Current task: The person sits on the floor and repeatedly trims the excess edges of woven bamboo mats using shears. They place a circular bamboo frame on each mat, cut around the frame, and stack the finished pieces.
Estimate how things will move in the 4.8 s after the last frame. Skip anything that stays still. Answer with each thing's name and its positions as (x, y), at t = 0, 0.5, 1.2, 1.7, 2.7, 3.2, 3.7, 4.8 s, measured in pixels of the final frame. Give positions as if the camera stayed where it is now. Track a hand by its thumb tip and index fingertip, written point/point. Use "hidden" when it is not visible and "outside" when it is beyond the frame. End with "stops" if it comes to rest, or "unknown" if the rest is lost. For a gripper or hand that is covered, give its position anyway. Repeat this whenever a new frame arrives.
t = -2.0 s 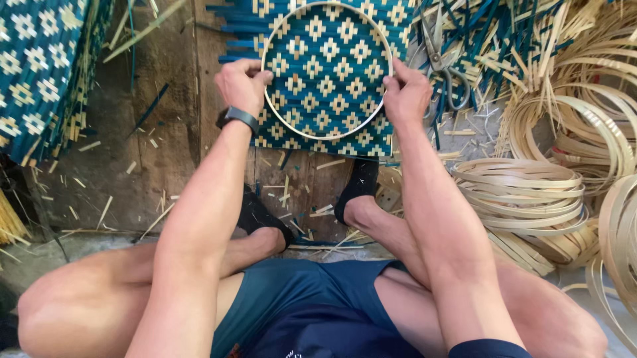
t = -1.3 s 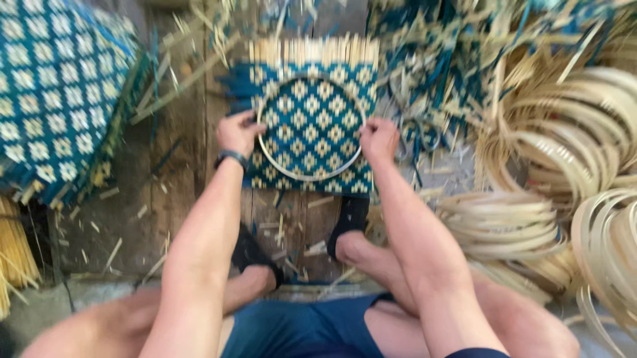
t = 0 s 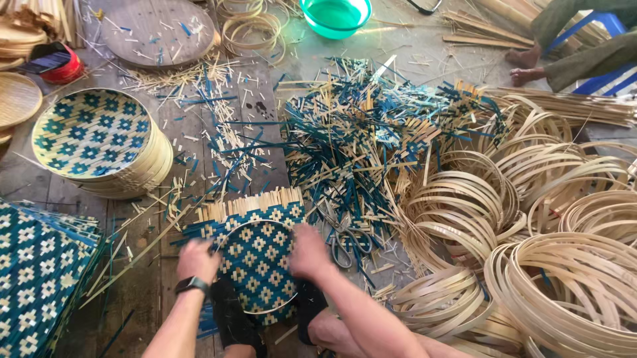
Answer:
bamboo hoop: (257, 266) (268, 259) (266, 259) (263, 260) (260, 261) (263, 263) (265, 265) (270, 259)
blue patterned woven mat: (257, 264) (267, 255) (264, 260) (262, 266) (260, 265) (263, 268) (266, 273) (269, 257)
left hand: (223, 251)/(215, 244) (253, 216)/(251, 212) (253, 215)/(253, 210) (254, 214)/(249, 221) (254, 212)/(248, 222) (233, 220)/(221, 226) (234, 224)/(228, 235) (256, 235)/(230, 240)
right hand: (288, 265)/(290, 241) (250, 303)/(244, 273) (265, 242)/(265, 235) (270, 217)/(268, 219) (285, 213)/(286, 223) (251, 212)/(258, 216) (241, 219)/(250, 215) (322, 276)/(324, 272)

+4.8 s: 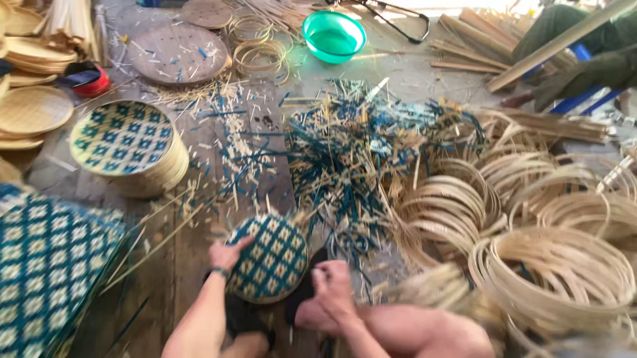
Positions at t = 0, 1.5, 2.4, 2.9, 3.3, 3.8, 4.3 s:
bamboo hoop: (267, 259) (239, 303) (248, 270) (254, 266) (251, 272) (251, 271) (256, 271)
blue patterned woven mat: (267, 259) (239, 301) (248, 268) (256, 266) (253, 273) stops
round wooden mold: hidden (237, 298) (249, 268) (255, 266) (251, 272) (251, 271) (256, 271)
metal shears: (340, 237) (324, 248) (336, 253) (335, 277) (310, 276) (313, 261) (315, 254)
left hand: (254, 234)/(229, 241) (259, 306)/(238, 272) (268, 269)/(226, 248) (278, 284)/(254, 246) (281, 274)/(247, 249) (281, 283)/(260, 249) (280, 293)/(272, 253)
right hand: (316, 271)/(318, 268) (325, 267)/(335, 244) (341, 270)/(349, 251) (332, 287)/(344, 279) (314, 286)/(326, 282) (325, 263)/(328, 259) (320, 254)/(329, 245)

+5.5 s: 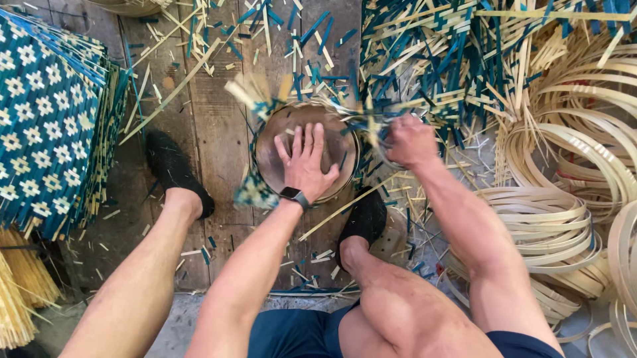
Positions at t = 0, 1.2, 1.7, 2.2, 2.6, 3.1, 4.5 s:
metal shears: (376, 131) (365, 131) (351, 115) (365, 123) hidden hidden (373, 118)
woven mat offcut: (373, 117) (378, 123) (360, 120) (377, 110) (381, 105) (373, 99) (369, 105)
left hand: (335, 167)/(318, 123) (322, 181)/(334, 146) (337, 168)/(299, 131) (329, 183)/(315, 133) (316, 192)/(323, 141) (341, 167)/(309, 130) (311, 195)/(331, 162)
right hand: (391, 139)/(399, 125) (376, 130)/(384, 115) (375, 139)/(386, 119) (380, 130)/(393, 118) (386, 125)/(394, 115) (385, 125)/(386, 112) (383, 132)/(396, 117)

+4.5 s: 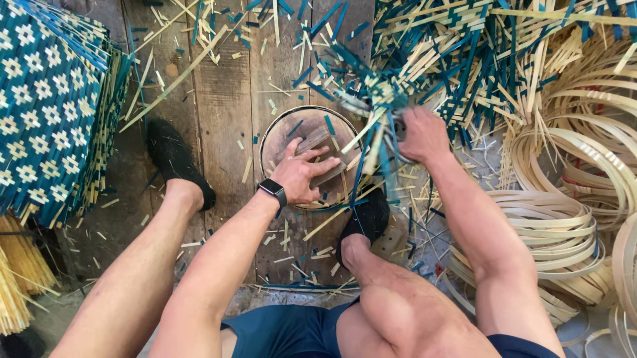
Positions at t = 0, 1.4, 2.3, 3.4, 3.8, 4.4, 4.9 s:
bamboo hoop: (311, 157) (319, 170) (320, 159) (317, 161) (321, 156) (319, 145) (318, 145)
round wooden mold: (311, 157) outside (385, 244) (333, 245) (323, 251) (294, 255) (274, 317)
metal shears: (383, 117) (464, 108) (422, 153) stops
woven mat offcut: (378, 104) (465, 69) hidden hidden hidden hidden hidden
left hand: (316, 194)/(338, 161) (359, 218)/(385, 197) (337, 114)/(330, 110) (283, 130)/(276, 126) (284, 159)/(278, 162) (312, 181)/(313, 177) (309, 175)/(303, 171)
right hand: (391, 132)/(406, 118) (464, 108)/(481, 113) (364, 165)/(369, 165) (381, 157)/(382, 152) (361, 170)/(364, 163) (360, 163)/(362, 162) (355, 157)/(390, 131)

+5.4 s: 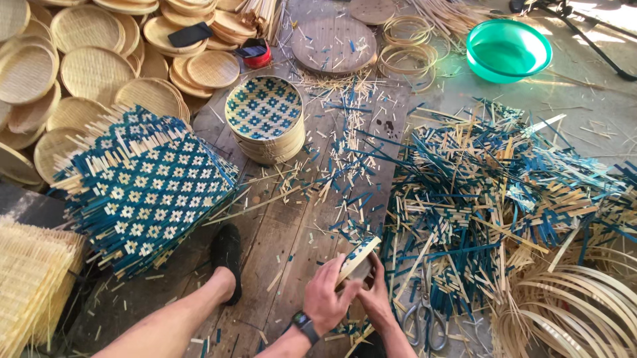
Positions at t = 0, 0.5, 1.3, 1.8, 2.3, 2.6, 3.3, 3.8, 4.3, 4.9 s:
bamboo hoop: (358, 259) (357, 249) (307, 260) (306, 274) (319, 247) (264, 120) (249, 107) (270, 114) stops
blue patterned woven mat: (355, 254) (335, 256) (307, 260) (306, 274) (320, 250) (264, 120) (249, 107) (270, 114) stops
round wooden mold: (362, 268) (361, 277) (355, 283) (321, 274) (321, 274) (321, 274) (321, 274) (321, 274) (321, 274) hidden
blue patterned woven mat: (154, 194) (154, 194) (154, 194) (154, 194) (154, 194) (154, 194) (154, 194) (131, 186) (262, 196) (327, 269)
left hand: (356, 282)/(341, 254) (344, 257)/(338, 242) (261, 232)/(265, 238) (351, 301)/(343, 277) (305, 301)/(316, 285) (269, 167)/(274, 162) (255, 146)/(240, 111) (180, 229)/(168, 210) (271, 264)/(277, 247) (309, 299)/(302, 257)
right hand: (347, 283)/(375, 256) (370, 292)/(378, 269) (369, 312)/(374, 296) (350, 338)/(349, 331) (358, 334)/(354, 328) (360, 338)/(356, 334) (357, 336)/(354, 331) (359, 332)/(356, 329) (382, 295)/(376, 295) (365, 281)/(369, 283)

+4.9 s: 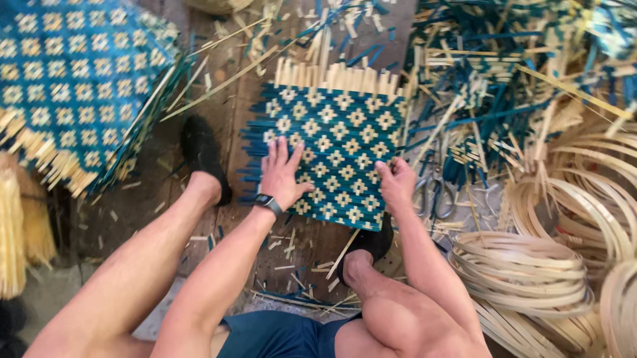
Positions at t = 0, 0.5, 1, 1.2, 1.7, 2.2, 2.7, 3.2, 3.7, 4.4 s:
blue patterned woven mat: (333, 149) (344, 145) (344, 153) (344, 164) (328, 175) stops
bamboo hoop: hidden hidden outside outside outside outside (397, 341) (387, 313) (387, 231) (365, 123)
left hand: (311, 187)/(300, 141) (319, 201)/(352, 164) (338, 191)/(350, 155) (348, 191)/(356, 167) (357, 192)/(363, 168) (404, 254)/(411, 210) (332, 194)/(355, 221) (331, 150)/(326, 207) (318, 142)/(319, 182) (241, 112)/(264, 154)
right hand: (377, 162)/(381, 164) (397, 165)/(413, 155) outside outside outside outside (374, 247)/(353, 236) (347, 223)/(332, 215) (404, 147)/(440, 173) (487, 151)/(461, 127)

